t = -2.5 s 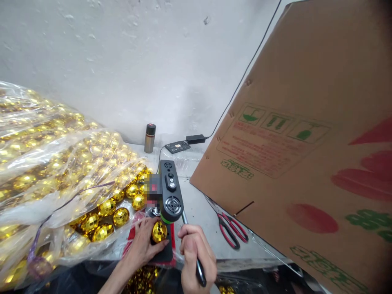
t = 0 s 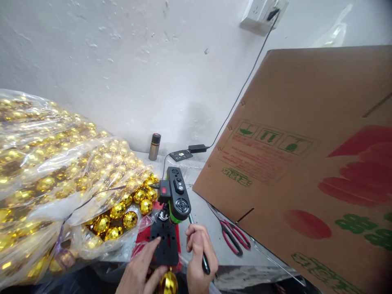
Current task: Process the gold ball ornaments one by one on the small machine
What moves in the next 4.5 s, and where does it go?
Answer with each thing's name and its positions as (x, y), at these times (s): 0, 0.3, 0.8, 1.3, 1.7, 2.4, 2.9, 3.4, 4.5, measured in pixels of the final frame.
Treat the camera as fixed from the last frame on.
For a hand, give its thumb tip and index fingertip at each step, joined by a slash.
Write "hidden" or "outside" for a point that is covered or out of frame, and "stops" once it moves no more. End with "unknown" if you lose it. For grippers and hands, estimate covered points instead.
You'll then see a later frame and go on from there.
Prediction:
gold ball ornament: (146, 207) (146, 205) (145, 214) (152, 232) (160, 233) (164, 238) (165, 239) (165, 239) hidden
black-handled drill press lever: (202, 253) (201, 254) (204, 252) (208, 243) (206, 247) (198, 264) (198, 263) (198, 265) (201, 255)
left hand: (156, 266)/(158, 239) (142, 210)/(149, 200) (142, 219)/(141, 203) (153, 231)/(150, 223) (160, 238)/(156, 225) (161, 246)/(162, 227) (161, 247)/(162, 228) (161, 247)/(162, 228) (136, 244)/(143, 229)
right hand: (197, 233)/(183, 245) (195, 233)/(184, 249) (196, 231)/(186, 247) (199, 219)/(190, 239) (197, 225)/(188, 242) (192, 243)/(182, 254) (193, 246)/(181, 255) (193, 247)/(181, 258) (194, 234)/(182, 244)

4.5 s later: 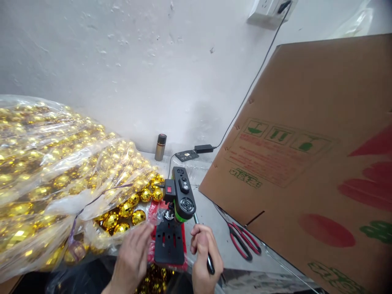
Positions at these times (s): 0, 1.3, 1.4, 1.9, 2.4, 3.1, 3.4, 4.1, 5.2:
gold ball ornament: (139, 218) (161, 227) (163, 227) (168, 230) (171, 237) (171, 238) (171, 238) (171, 237) hidden
black-handled drill press lever: (206, 255) (212, 245) (213, 245) (211, 250) (210, 257) (204, 264) (203, 263) (193, 261) (207, 258)
left hand: (142, 241)/(150, 227) (159, 221)/(157, 216) (161, 223)/(156, 218) (167, 235)/(163, 219) (172, 244)/(168, 227) (172, 245)/(168, 228) (173, 245)/(169, 228) (173, 244)/(168, 228) (151, 197)/(149, 193)
right hand: (199, 234)/(187, 244) (201, 222)/(192, 237) (201, 221)/(192, 235) (202, 227)/(193, 238) (200, 237)/(190, 247) (198, 247)/(187, 258) (197, 248)/(186, 259) (192, 253)/(180, 257) (198, 237)/(187, 252)

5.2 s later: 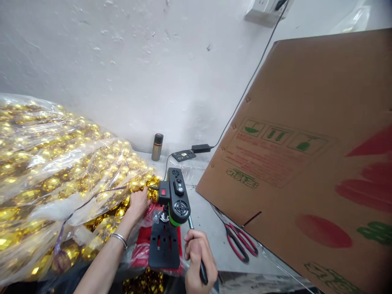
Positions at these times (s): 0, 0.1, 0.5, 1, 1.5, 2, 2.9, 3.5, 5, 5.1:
gold ball ornament: hidden hidden (147, 197) (153, 212) (161, 232) (163, 240) (167, 237) (165, 235) (148, 274) (148, 274)
black-handled drill press lever: (200, 263) (200, 263) (201, 260) (206, 250) (205, 253) (204, 256) (198, 269) (198, 268) (200, 257) (201, 258)
right hand: (191, 241)/(181, 256) (192, 241)/(181, 256) (193, 237)/(182, 250) (196, 226)/(187, 244) (195, 229)/(186, 244) (195, 232)/(185, 245) (191, 248)/(180, 262) (192, 249)/(182, 263) (193, 236)/(182, 242) (192, 236)/(181, 242)

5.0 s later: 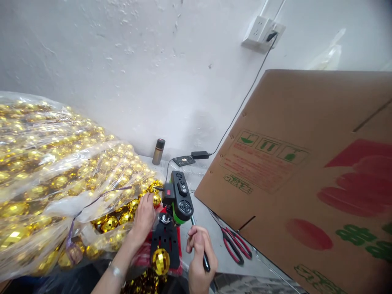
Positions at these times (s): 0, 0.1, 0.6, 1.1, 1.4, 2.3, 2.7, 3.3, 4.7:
gold ball ornament: (156, 199) (158, 196) (149, 202) (158, 235) (165, 237) (168, 237) (168, 238) (168, 238) hidden
black-handled drill press lever: (203, 253) (203, 254) (206, 249) (209, 245) (208, 247) (200, 264) (200, 265) (198, 266) (203, 255)
left hand: (149, 207)/(153, 198) (155, 201)/(156, 194) (151, 198)/(149, 196) (160, 238)/(156, 225) (164, 244)/(163, 227) (167, 247)/(166, 234) (166, 248)/(165, 236) (167, 247)/(167, 232) (128, 212)/(126, 217)
right hand: (196, 234)/(185, 240) (196, 234)/(185, 240) (200, 226)/(188, 239) (201, 221)/(191, 238) (199, 225)/(189, 238) (194, 246)/(183, 258) (194, 247)/(184, 259) (193, 246)/(183, 257) (198, 234)/(187, 246)

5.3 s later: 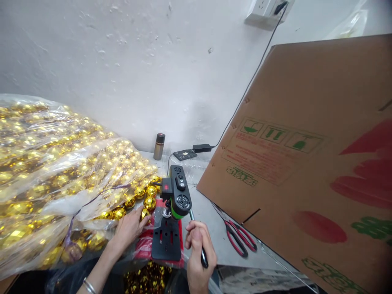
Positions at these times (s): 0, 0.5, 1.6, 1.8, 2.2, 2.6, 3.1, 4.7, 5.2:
gold ball ornament: (143, 216) (145, 214) (164, 229) (165, 232) (169, 233) (168, 233) (168, 233) (169, 259) hidden
black-handled drill press lever: (201, 249) (204, 243) (205, 247) (205, 248) (205, 251) (200, 258) (199, 259) hidden (199, 254)
left hand: (143, 216)/(142, 209) (145, 209)/(147, 204) (165, 237)/(162, 220) (164, 239)/(163, 222) (169, 242)/(168, 225) (168, 244)/(168, 227) (168, 244)/(168, 225) (152, 239)/(159, 225) (152, 202)/(149, 195)
right hand: (195, 230)/(183, 241) (197, 220)/(186, 233) (196, 225)/(185, 235) (195, 227)/(185, 236) (195, 230)/(184, 240) (193, 239)/(183, 252) (192, 241)/(182, 253) unknown

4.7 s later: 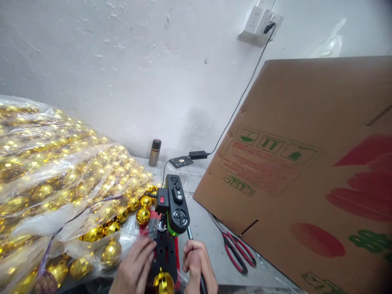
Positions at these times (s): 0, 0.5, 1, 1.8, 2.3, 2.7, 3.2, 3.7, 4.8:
gold ball ornament: (143, 216) (144, 213) (149, 225) (160, 248) (163, 252) (158, 243) (158, 244) (161, 249) (164, 250)
black-handled drill press lever: hidden (198, 279) (205, 268) (203, 273) (204, 276) (204, 274) (204, 273) (203, 276) (197, 282)
left hand: (145, 257)/(152, 241) (146, 214)/(143, 205) unknown

